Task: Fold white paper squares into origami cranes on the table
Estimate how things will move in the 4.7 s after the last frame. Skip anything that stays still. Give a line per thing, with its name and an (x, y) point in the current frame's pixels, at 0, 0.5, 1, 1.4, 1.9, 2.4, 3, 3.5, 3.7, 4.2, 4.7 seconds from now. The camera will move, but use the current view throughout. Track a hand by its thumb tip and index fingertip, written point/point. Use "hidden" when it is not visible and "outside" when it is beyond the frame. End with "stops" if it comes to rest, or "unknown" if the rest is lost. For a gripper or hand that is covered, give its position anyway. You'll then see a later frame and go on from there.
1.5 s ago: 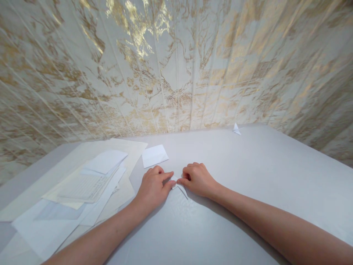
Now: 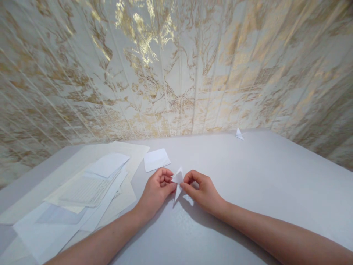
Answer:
partly folded white origami paper: (178, 182) (179, 182) (178, 181) (179, 182) (181, 187) (179, 182) (184, 170) (184, 173) (183, 174) (183, 176) (184, 180)
left hand: (178, 184)/(172, 178) (176, 184)/(172, 185) (176, 183)/(178, 187) (181, 190)/(183, 186) (181, 190)/(177, 198) (180, 182)/(179, 185) (188, 179)/(187, 177) (188, 181)/(185, 181) (188, 182)/(186, 181) (183, 183)/(185, 181) (185, 176)/(185, 181)
right hand: (183, 184)/(186, 188) (185, 186)/(187, 191) (182, 188)/(179, 191) (185, 190)/(183, 189) (184, 191)/(185, 187) (182, 187)/(183, 183) (184, 175)/(188, 174) (184, 181)/(188, 175) (184, 181)/(188, 176) (186, 179)/(187, 176) (186, 175)/(187, 173)

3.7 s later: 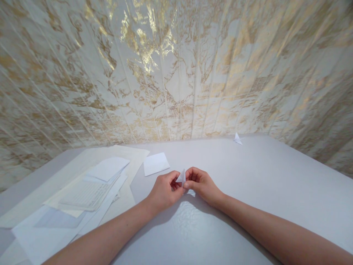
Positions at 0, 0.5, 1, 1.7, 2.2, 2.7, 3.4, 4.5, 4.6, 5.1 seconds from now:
partly folded white origami paper: (182, 178) (182, 180) (183, 184) (183, 194) (182, 194) (180, 194) (179, 200) stops
left hand: (186, 186)/(184, 186) (182, 188)/(184, 186) (184, 181)/(183, 186) (184, 183)/(178, 184) (181, 184)/(179, 182) (182, 183)/(180, 181) (176, 184)/(179, 186) (176, 193)/(178, 194) (176, 196)/(180, 198) (174, 198)/(180, 202)
right hand: (182, 185)/(186, 181) (184, 183)/(186, 180) (185, 180)/(186, 178) (184, 188)/(187, 187) (182, 189)/(186, 189) (181, 191)/(184, 190) (182, 194)/(179, 193) (181, 197)/(176, 181) (181, 198)/(177, 181) (184, 201)/(183, 198)

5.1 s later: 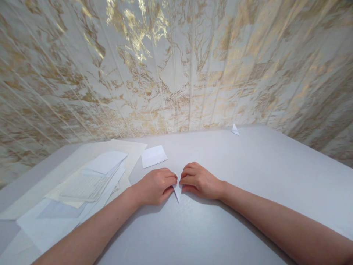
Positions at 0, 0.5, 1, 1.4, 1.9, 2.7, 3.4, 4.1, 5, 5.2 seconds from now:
partly folded white origami paper: (178, 189) (177, 182) (175, 179) (175, 179) (176, 179) (179, 181) (180, 172) (181, 177) (179, 171) (179, 171)
left hand: (172, 188)/(178, 191) (172, 184)/(174, 190) (172, 181)/(171, 186) (172, 181)/(171, 185) (172, 182)/(171, 185) (173, 185)/(175, 184) (181, 177)/(175, 166) (184, 185)/(181, 189) (177, 167)/(179, 178) (176, 168)/(179, 169)
right hand: (181, 190)/(180, 187) (179, 186)/(180, 188) (180, 179)/(181, 184) (179, 180)/(182, 184) (180, 181)/(183, 183) (177, 186)/(180, 179) (182, 175)/(185, 176) (179, 176)/(184, 182) (182, 172)/(186, 171) (182, 172)/(185, 172)

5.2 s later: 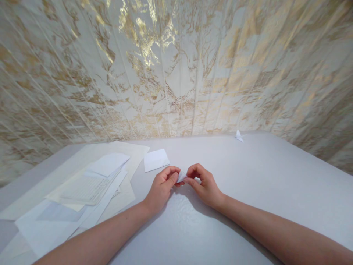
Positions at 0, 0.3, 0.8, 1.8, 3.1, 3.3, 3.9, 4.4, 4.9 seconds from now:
left hand: (180, 173)/(182, 175) (179, 176)/(179, 175) (180, 178)/(183, 180) (176, 179)/(178, 183) (180, 180)/(180, 184) (180, 179)/(179, 184) (184, 184)/(180, 181) (182, 179)/(178, 173) (183, 178)/(178, 181)
right hand: (186, 178)/(189, 178) (185, 178)/(188, 178) (186, 180)/(187, 182) (186, 180)/(190, 185) (187, 179)/(187, 182) (188, 179)/(187, 183) (187, 175)/(187, 179) (184, 178)/(189, 176) (184, 178)/(187, 171)

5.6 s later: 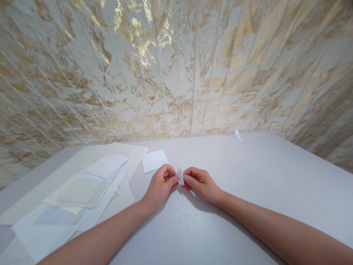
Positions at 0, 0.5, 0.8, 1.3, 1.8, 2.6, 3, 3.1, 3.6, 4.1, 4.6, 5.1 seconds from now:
left hand: (181, 178)/(175, 178) (178, 178)/(173, 180) (178, 178)/(173, 180) (184, 185)/(178, 178) (183, 181)/(181, 176) (182, 180)/(181, 177) (185, 183)/(180, 180) (184, 181)/(180, 180) (182, 182)/(180, 184) (180, 186)/(175, 188) (182, 185)/(179, 190) (178, 177)/(180, 180)

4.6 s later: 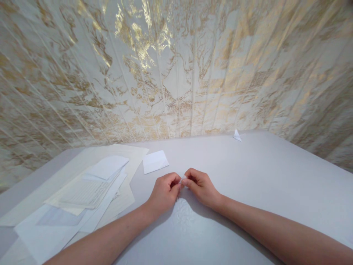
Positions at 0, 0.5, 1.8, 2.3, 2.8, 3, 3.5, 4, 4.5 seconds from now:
left hand: (182, 186)/(180, 191) (178, 178)/(180, 181) (178, 180)/(178, 182) (178, 180)/(177, 180) (180, 180)/(178, 180) (181, 180)/(177, 180) (186, 182)/(182, 182) (186, 182)/(180, 183) (182, 183)/(176, 185)

